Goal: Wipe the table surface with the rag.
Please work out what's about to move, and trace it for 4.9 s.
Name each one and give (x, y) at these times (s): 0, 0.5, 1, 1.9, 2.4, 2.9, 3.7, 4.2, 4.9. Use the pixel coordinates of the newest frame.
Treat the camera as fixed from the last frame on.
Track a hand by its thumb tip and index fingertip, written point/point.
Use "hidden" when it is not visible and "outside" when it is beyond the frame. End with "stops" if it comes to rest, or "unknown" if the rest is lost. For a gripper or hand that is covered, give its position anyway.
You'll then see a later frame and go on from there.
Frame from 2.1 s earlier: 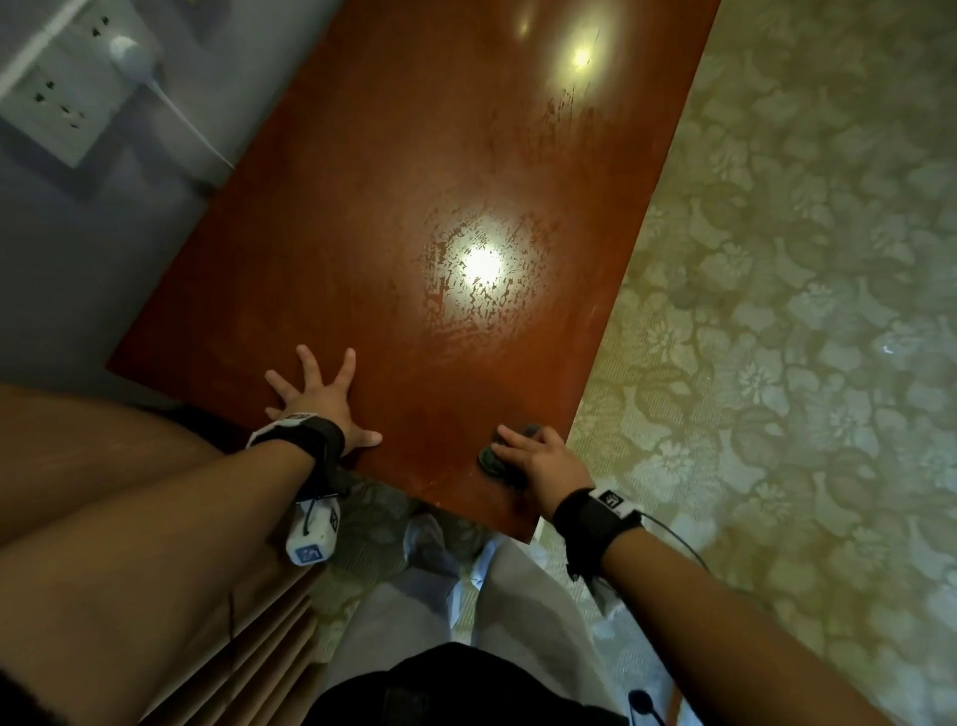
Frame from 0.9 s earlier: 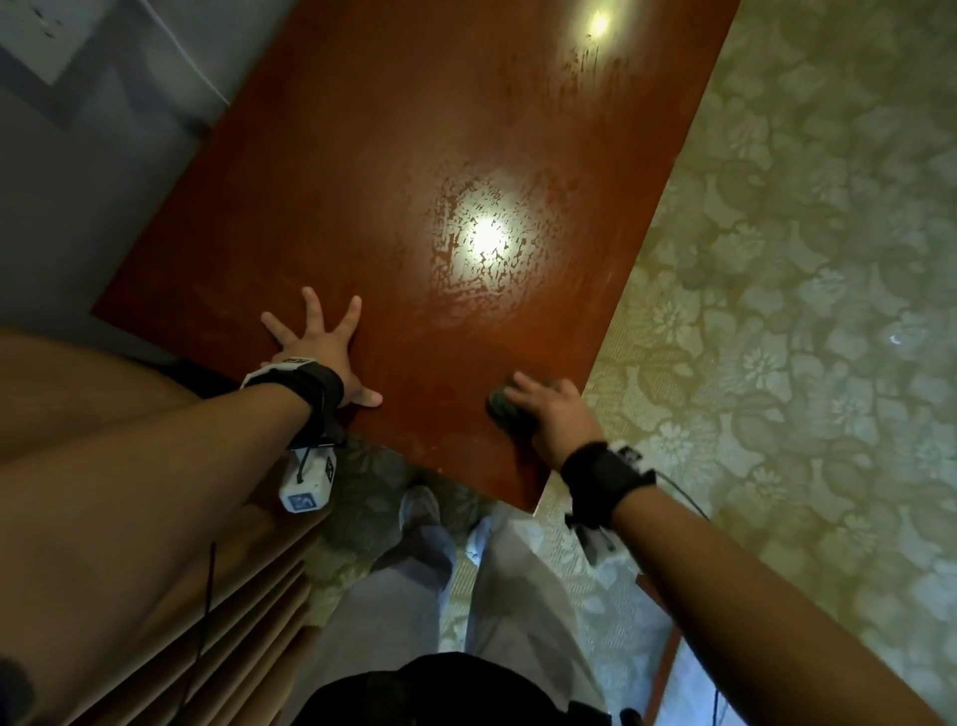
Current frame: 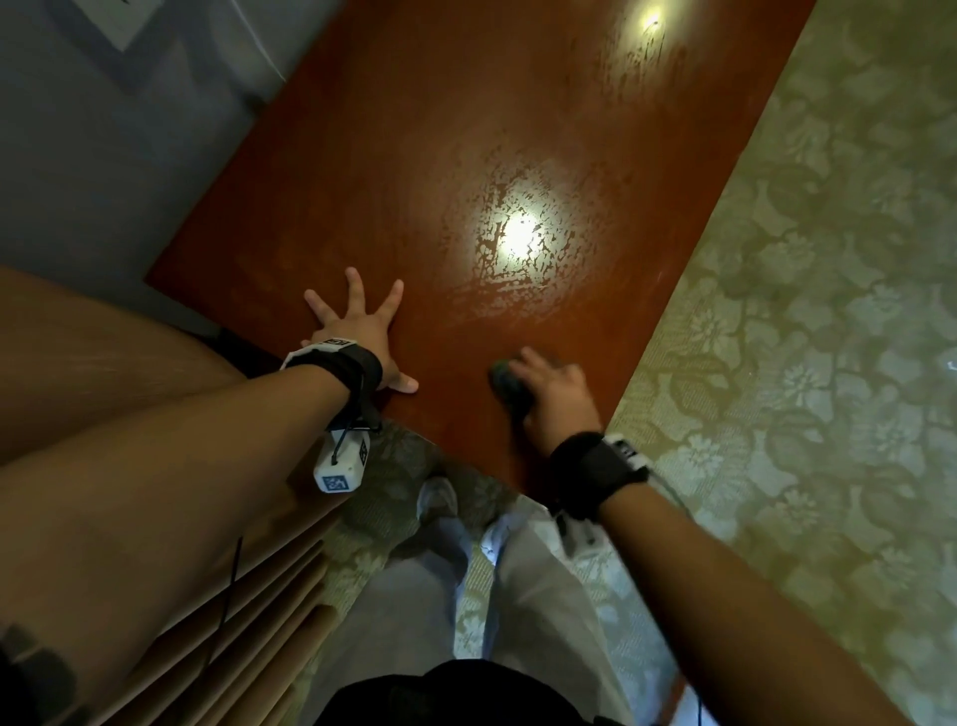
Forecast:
dark grey-green rag: (511, 388) (428, 430) (527, 342) (482, 366) (527, 362) (454, 407) (364, 404) (503, 286) (483, 448)
left hand: (413, 392)/(402, 287) (414, 390)/(402, 287) (413, 391)/(402, 286) (415, 392)/(402, 286) (413, 390)/(402, 285) (349, 375)/(349, 277) (330, 373)/(327, 277) (331, 375)/(328, 279) (381, 368)/(372, 288)
right hand: (536, 404)/(507, 360) (447, 445)/(417, 403) (545, 358)/(519, 318) (508, 383)/(476, 339) (543, 377)/(522, 337) (487, 409)/(442, 376) (384, 415)/(354, 374) (507, 299)/(498, 263) (513, 449)/(469, 426)

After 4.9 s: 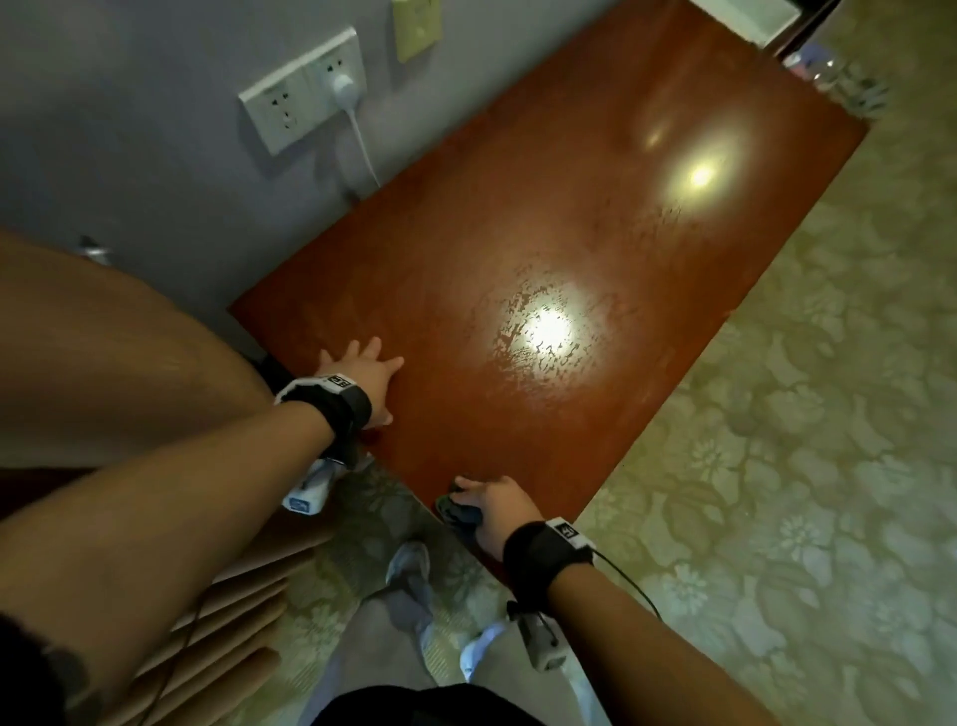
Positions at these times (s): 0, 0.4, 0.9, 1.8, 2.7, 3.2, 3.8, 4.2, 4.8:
dark grey-green rag: (459, 512) (611, 479) (867, 403) outside (869, 107) (840, 127) (813, 108) (787, 103) (745, 89)
left hand: (390, 420)/(400, 354) (616, 436)/(605, 407) (859, 394)/(855, 376) outside (867, 105)/(830, 103) (835, 159)/(783, 139) (840, 155)/(782, 139) (843, 152)/(776, 132) (841, 154)/(776, 133)
right hand: (485, 519)/(452, 489) (618, 476)/(596, 435) (859, 398)/(873, 376) outside (883, 104)/(854, 98) (867, 125)/(840, 126) (829, 98)/(810, 107) (804, 92)/(785, 99) (761, 80)/(740, 87)

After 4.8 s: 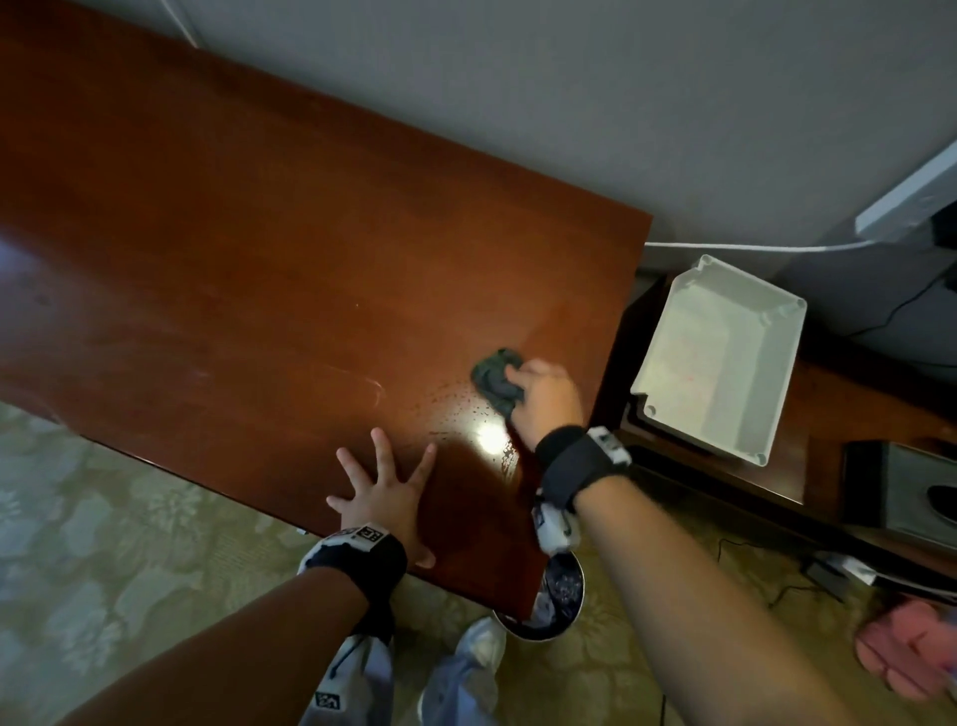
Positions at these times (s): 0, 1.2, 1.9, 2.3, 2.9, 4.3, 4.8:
dark grey-green rag: (498, 380) (334, 448) (299, 397) (300, 382) (197, 374) (220, 398) (409, 432)
left hand: (430, 563)/(432, 444) (258, 469)/(249, 404) (170, 435)/(152, 329) (169, 434)/(150, 329) (167, 433)/(155, 330) (162, 433)/(150, 328) (396, 469)/(446, 372)
right hand: (523, 399)/(504, 376) (358, 468)/(334, 442) (306, 419)/(304, 404) (312, 400)/(307, 382) (202, 394)/(202, 377) (248, 413)/(234, 385) (414, 460)/(426, 405)

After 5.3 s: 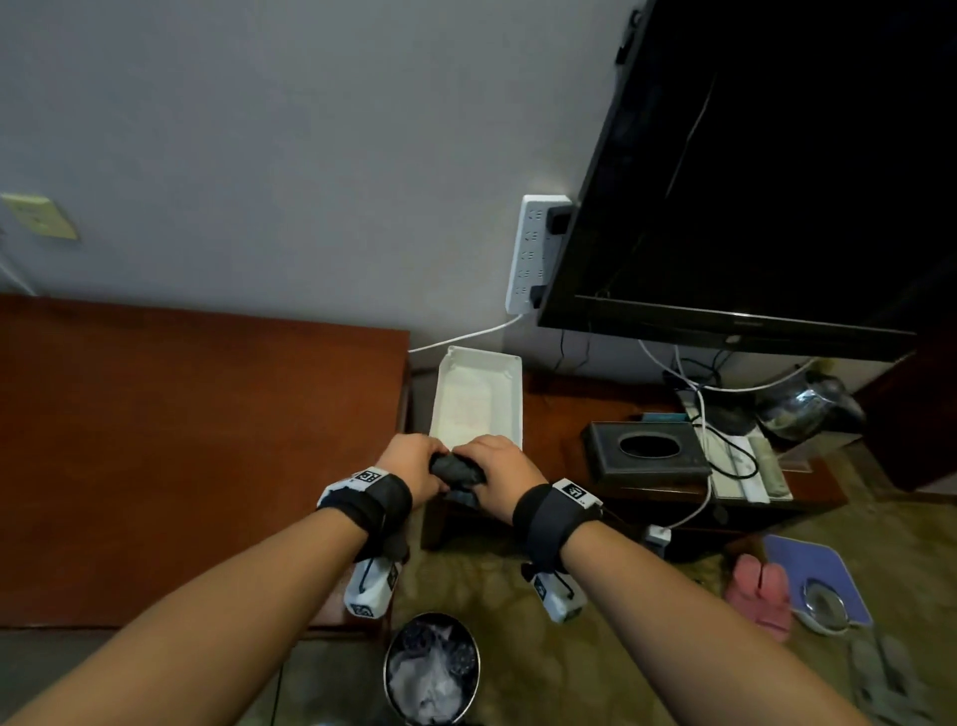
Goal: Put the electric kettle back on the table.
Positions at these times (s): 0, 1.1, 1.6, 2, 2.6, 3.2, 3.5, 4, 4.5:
dark grey-green rag: (456, 473) (471, 452) (474, 466) (483, 449) stops
left hand: (445, 483)/(448, 460) (461, 432)/(466, 426) (465, 449)/(469, 451) (480, 410)/(471, 411) (580, 378)/(566, 384) outside/(928, 408) outside (907, 407)/(887, 410) (821, 457)/(811, 459)
right hand: (461, 484)/(453, 449) (500, 427)/(489, 426) (497, 453)/(491, 456) (512, 413)/(496, 412) (659, 397)/(646, 383) outside outside outside (855, 457)/(855, 464)

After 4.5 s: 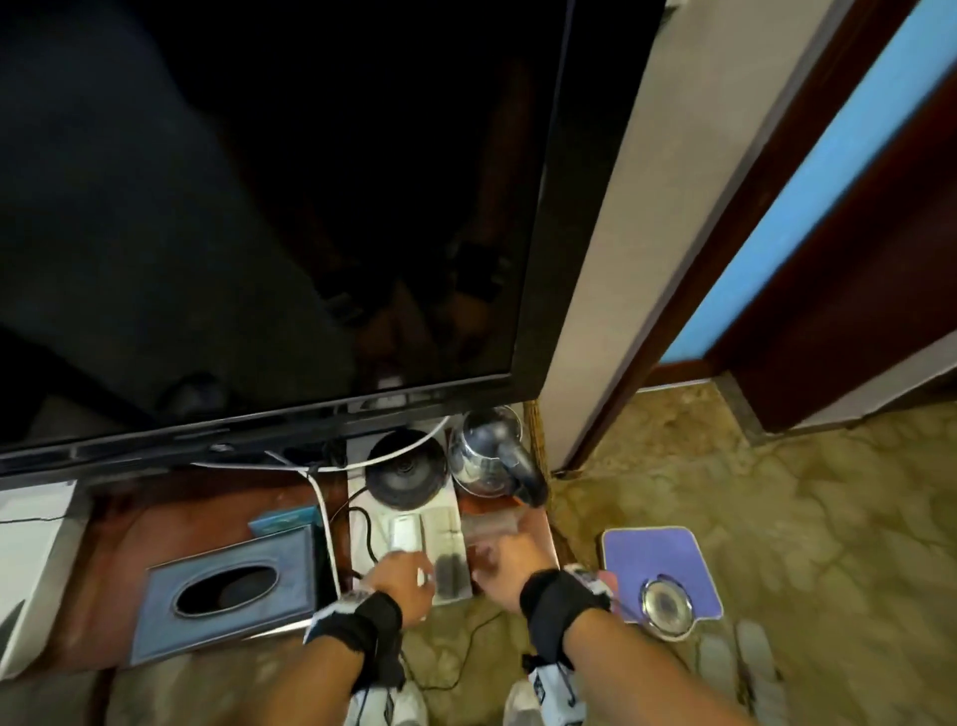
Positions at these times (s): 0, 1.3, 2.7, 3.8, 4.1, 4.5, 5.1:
steel electric kettle with black handle: (490, 454) (493, 450) (541, 472) (554, 459) (558, 458) (529, 463) (116, 598)
round black kettle base with cord: (405, 469) (405, 469) (409, 470) (407, 501) (404, 486) (363, 508) outside
left hand: (432, 575)/(435, 569) (390, 527)/(367, 479) (371, 529)/(359, 510) (376, 502)/(372, 505) (369, 498)/(365, 500) (314, 515)/(317, 519) outside
right hand: (473, 570)/(476, 579) (520, 497)/(517, 478) (565, 526)/(566, 511) (602, 522)/(597, 505) (618, 526)/(612, 512) (600, 538)/(592, 525) outside

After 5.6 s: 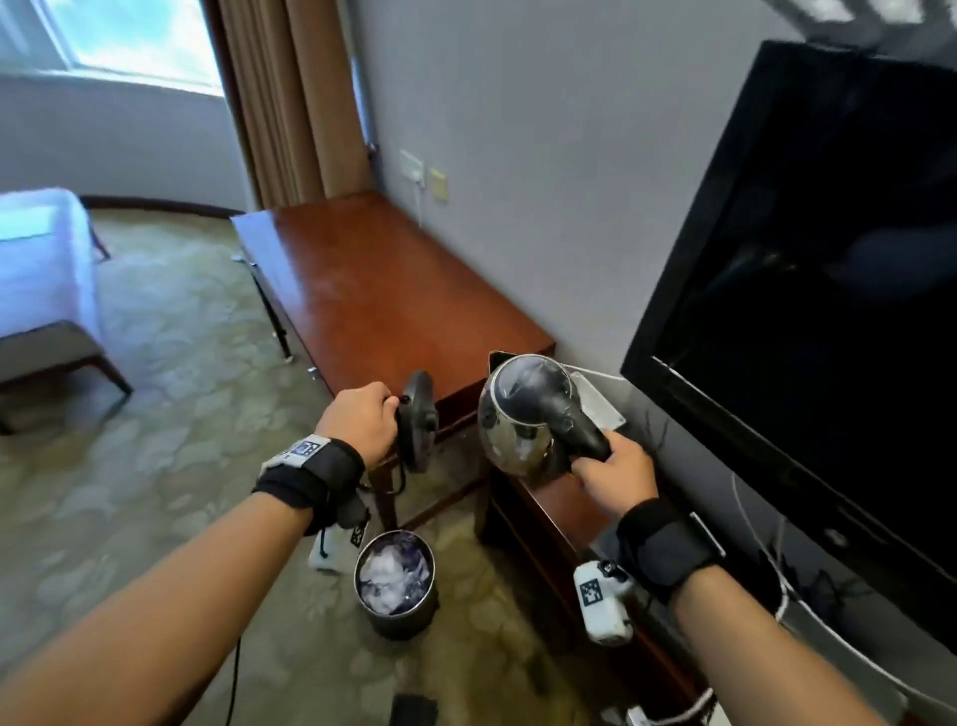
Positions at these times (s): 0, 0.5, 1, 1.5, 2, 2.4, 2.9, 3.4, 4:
steel electric kettle with black handle: (529, 415) (354, 374) (304, 332) (310, 270) (355, 256) (431, 272) (507, 298) (510, 299) (513, 309)
round black kettle base with cord: (417, 422) (263, 385) (220, 320) (244, 261) (310, 239) (393, 243) (457, 253) (485, 282) (488, 304)
left hand: (393, 395)/(389, 407) (233, 374)/(237, 388) (204, 313)/(210, 324) (231, 259)/(235, 270) (302, 236)/(305, 244) (386, 236)/(390, 244) (451, 244)/(453, 250) (487, 262)/(483, 270) (477, 285)/(494, 287)
right hand: (572, 468)/(573, 456) (403, 407)/(400, 398) (338, 365)/(337, 360) (333, 299)/(332, 295) (362, 283)/(363, 277) (420, 297)/(422, 289) (484, 316)/(496, 314) (488, 314)/(492, 313) (493, 325)/(497, 324)

